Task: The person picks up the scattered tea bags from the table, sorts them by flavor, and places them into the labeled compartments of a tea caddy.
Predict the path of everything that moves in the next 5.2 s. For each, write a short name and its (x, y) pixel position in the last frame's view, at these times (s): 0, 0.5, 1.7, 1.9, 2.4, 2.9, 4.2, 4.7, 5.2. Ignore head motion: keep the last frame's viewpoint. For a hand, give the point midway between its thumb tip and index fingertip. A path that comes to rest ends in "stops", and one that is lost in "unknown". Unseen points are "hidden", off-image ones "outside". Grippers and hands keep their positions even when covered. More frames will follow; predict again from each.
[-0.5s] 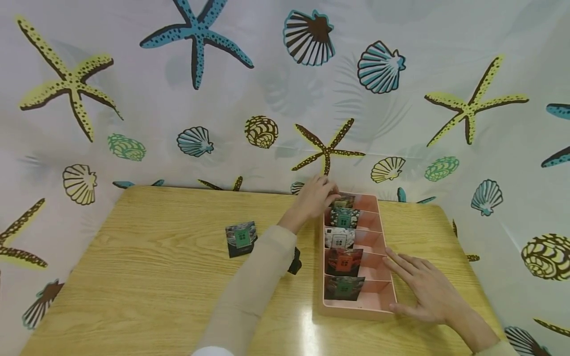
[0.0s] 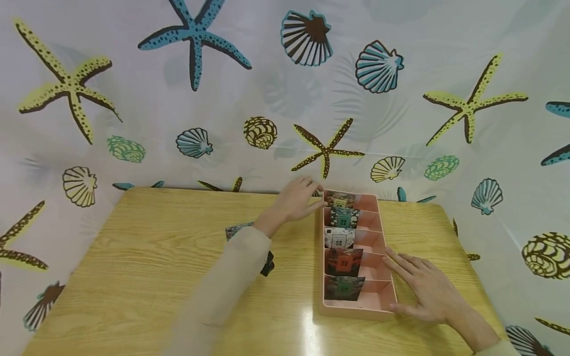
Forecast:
dark tea bag with green label: (238, 232) (238, 232) (245, 239) (244, 238) (244, 238) (245, 241) (255, 245) (272, 246) (292, 252)
left hand: (307, 195) (285, 203) (240, 228) (237, 229) (236, 230) (234, 229) (241, 228) (257, 227) (275, 231)

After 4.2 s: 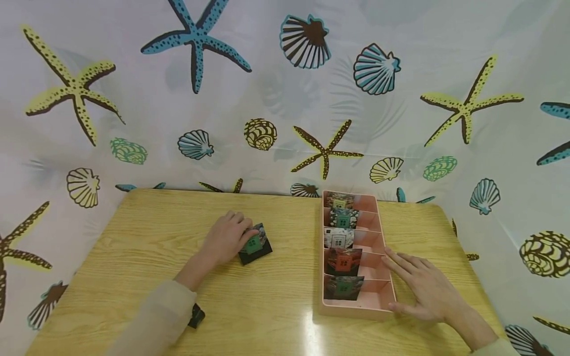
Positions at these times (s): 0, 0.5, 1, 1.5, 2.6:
dark tea bag with green label: (255, 244) (272, 244) (292, 249) (313, 256) (348, 291)
left hand: (242, 228) (257, 227) (275, 231) (296, 237) (330, 269)

